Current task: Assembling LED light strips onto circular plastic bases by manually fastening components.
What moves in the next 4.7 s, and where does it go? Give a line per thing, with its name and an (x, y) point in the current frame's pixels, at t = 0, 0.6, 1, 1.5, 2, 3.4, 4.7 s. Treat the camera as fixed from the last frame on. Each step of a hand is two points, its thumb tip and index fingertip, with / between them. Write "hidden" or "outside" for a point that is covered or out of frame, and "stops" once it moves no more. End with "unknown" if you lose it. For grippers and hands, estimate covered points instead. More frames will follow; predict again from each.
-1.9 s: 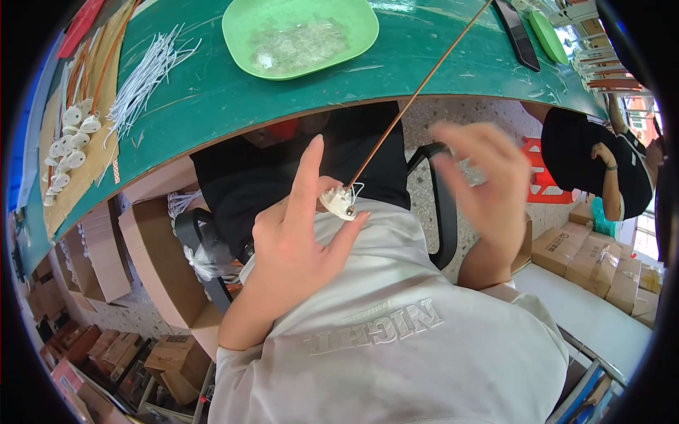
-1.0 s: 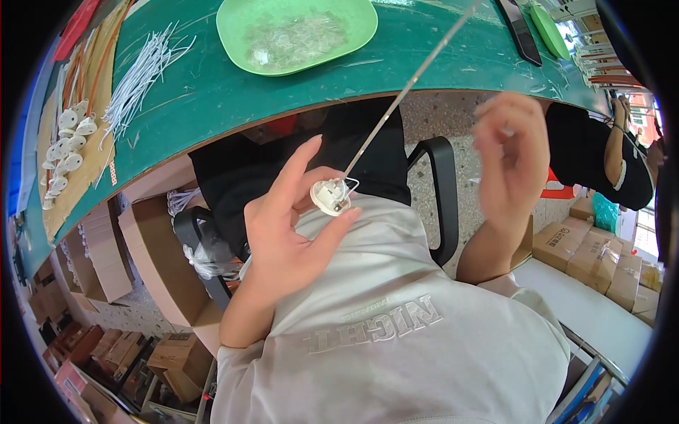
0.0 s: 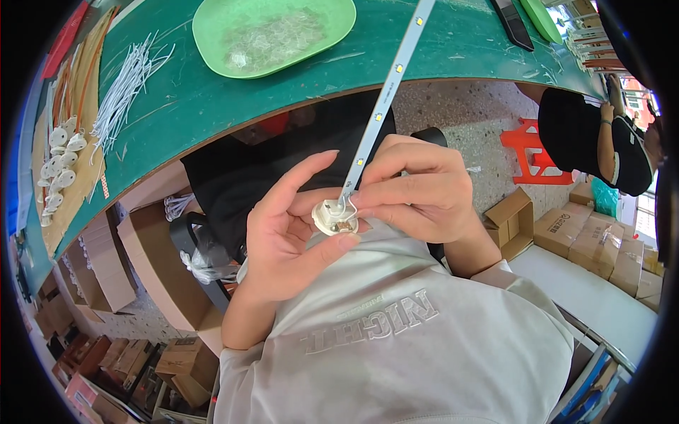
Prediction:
LED strip on round white base: (370, 135) (367, 135) (366, 137) (350, 137) (359, 144) (362, 141) (198, 86)
left hand: (351, 238)/(329, 150) (352, 238)/(335, 154) (347, 248)/(342, 167) (342, 236)/(343, 160) (366, 251)/(347, 162) (336, 230)/(351, 180) (253, 201)/(249, 136)
right hand: (364, 211)/(358, 199) (361, 209)/(358, 197) (406, 163)/(411, 165) (511, 99)/(507, 101) (369, 200)/(362, 178) (358, 184)/(341, 160) (266, 9)/(252, 6)

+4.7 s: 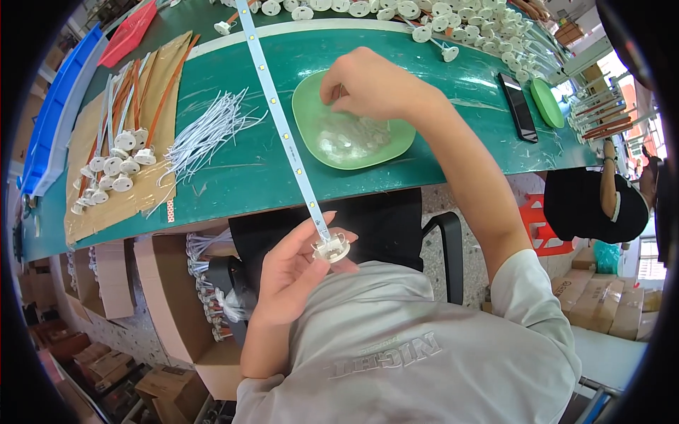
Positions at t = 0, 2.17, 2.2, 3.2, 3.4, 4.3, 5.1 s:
LED strip on round white base: (294, 161) (320, 224) (322, 224) (306, 210) (225, 154) (106, 124) (107, 123)
left hand: (327, 261)/(329, 211) (352, 289)/(353, 230) (353, 294)/(357, 234) (388, 287)/(389, 236) (327, 252)/(311, 192) (110, 153)/(95, 144) (103, 155)/(100, 150)
right hand: (343, 103)/(331, 95) (371, 278)/(377, 271) (372, 280)/(379, 272) (398, 269)/(399, 271) (394, 238)/(402, 234) (303, 43)/(306, 37) (221, 22)/(233, 20)

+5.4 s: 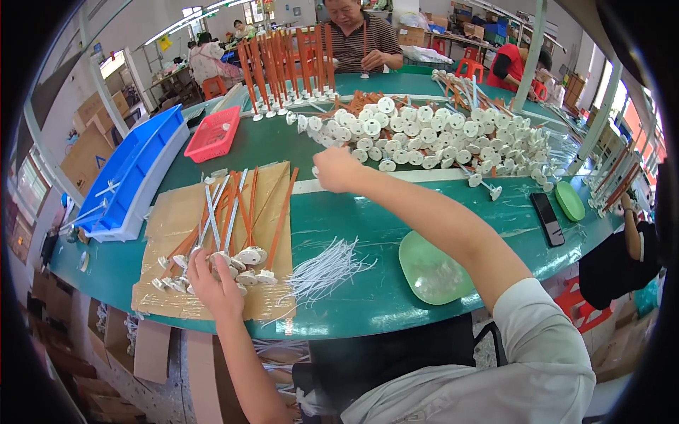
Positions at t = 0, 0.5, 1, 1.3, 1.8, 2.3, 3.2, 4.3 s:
LED strip on round white base: (317, 171) (331, 272) (433, 319) (435, 326) (409, 327) (420, 320) (461, 315) (475, 334)
left hand: (216, 258)/(209, 252) (247, 287)/(242, 281) (450, 376)/(450, 342) (451, 370)/(451, 336) (424, 365)/(421, 332) (432, 363)/(430, 334) (476, 357)/(477, 331) (467, 374)/(468, 352)
right hand: (324, 175)/(327, 169) (349, 323)/(343, 305) (464, 369)/(466, 359) (474, 352)/(476, 349) (492, 317)/(492, 316) (451, 346)/(444, 334) (545, 376)/(526, 395) (475, 369)/(476, 363)

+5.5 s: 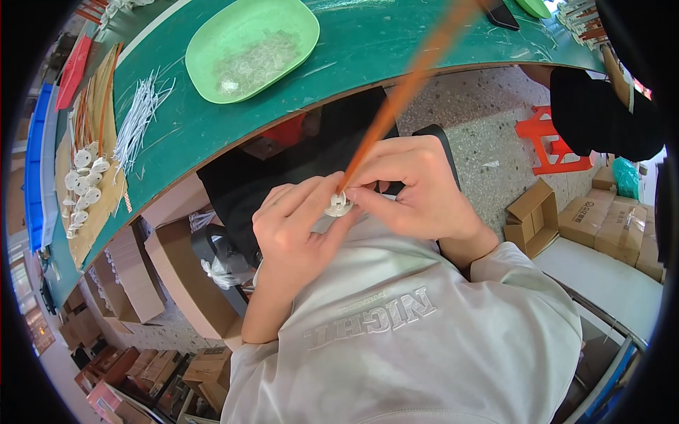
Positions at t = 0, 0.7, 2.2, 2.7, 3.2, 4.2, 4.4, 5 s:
LED strip on round white base: (377, 129) (314, 128) (325, 145) (267, 134) (262, 131) (260, 136) (260, 140) (318, 152)
left hand: (350, 208)/(337, 175) (350, 212)/(333, 174) (315, 254)/(335, 226) (278, 221)/(309, 187) (277, 212)/(305, 174) (284, 237)/(302, 194) (279, 243)/(300, 198) (282, 253)/(340, 216)
right hand: (357, 193)/(353, 184) (354, 190)/(353, 178) (344, 231)/(338, 224) (316, 205)/(323, 196) (318, 199)/(321, 188) (325, 213)/(325, 210) (334, 213)/(334, 204) (345, 235)/(336, 210)

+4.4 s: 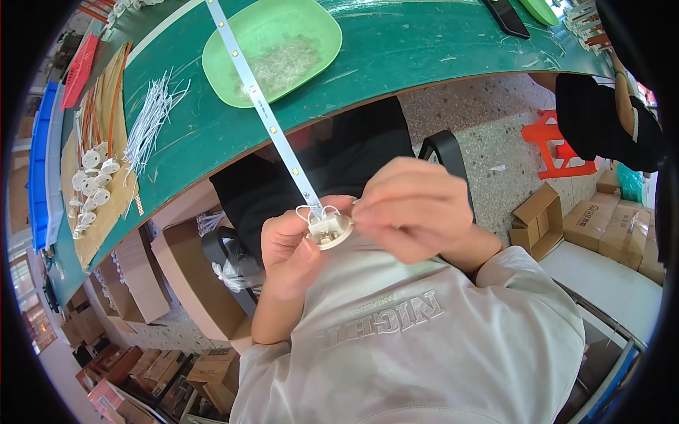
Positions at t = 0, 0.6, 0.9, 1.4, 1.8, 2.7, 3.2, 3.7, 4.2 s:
LED strip on round white base: (283, 146) (343, 160) (338, 161) (320, 162) (311, 157) (296, 143) (266, 129) (168, 90) hidden
left hand: (302, 249)/(323, 205) (308, 260)/(362, 223) (315, 267)/(364, 235) (308, 270)/(352, 236) (324, 264)/(353, 219) (317, 235)/(335, 190) (315, 225)/(327, 186) (230, 221)/(221, 178) (27, 222)/(28, 214)
right hand: (357, 220)/(360, 212) (367, 242)/(361, 218) (367, 241)/(370, 230) (359, 237)/(361, 228) (366, 228)/(376, 218) (350, 214)/(356, 210) (342, 205)/(347, 197) (227, 215)/(220, 211) (283, 27)/(279, 21)

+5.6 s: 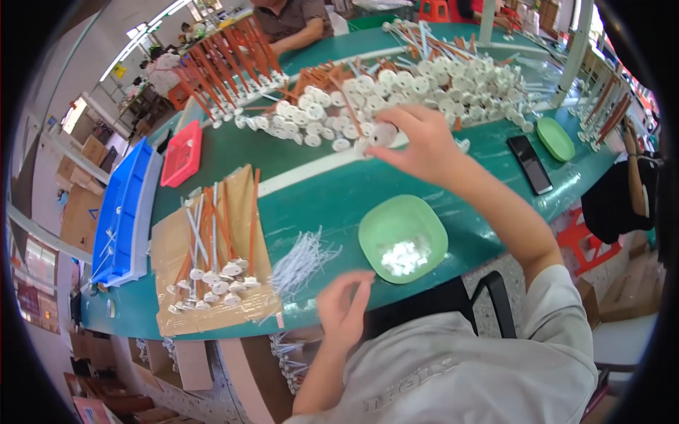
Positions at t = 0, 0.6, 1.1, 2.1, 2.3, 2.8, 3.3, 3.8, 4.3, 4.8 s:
LED strip on round white base: (380, 135) (382, 225) (379, 224) (359, 232) (361, 232) (362, 217) (364, 236) (367, 238) (367, 256) (356, 252)
orange-backed LED strip on white base: (354, 120) (392, 208) (394, 215) stops
small clear plastic tab: hidden hidden hidden hidden (420, 233) (416, 242) (405, 253) (405, 260) hidden hidden
left hand: (362, 283)/(366, 276) (398, 266)/(412, 251) (386, 284)/(394, 261) (391, 290)/(397, 262) (393, 290)/(399, 261) (373, 245)/(383, 224) (388, 253)/(378, 222) (390, 268)/(385, 236) (395, 296)/(392, 250) (384, 290)/(381, 249)
right hand: (375, 150)/(381, 122) (410, 275)/(425, 246) (420, 274)/(416, 268) (430, 239)/(426, 234) (432, 239)/(427, 233) (421, 247)/(420, 241) (413, 257)/(418, 247) (415, 270)/(417, 257) (417, 278)/(422, 274) (409, 278)/(410, 273)

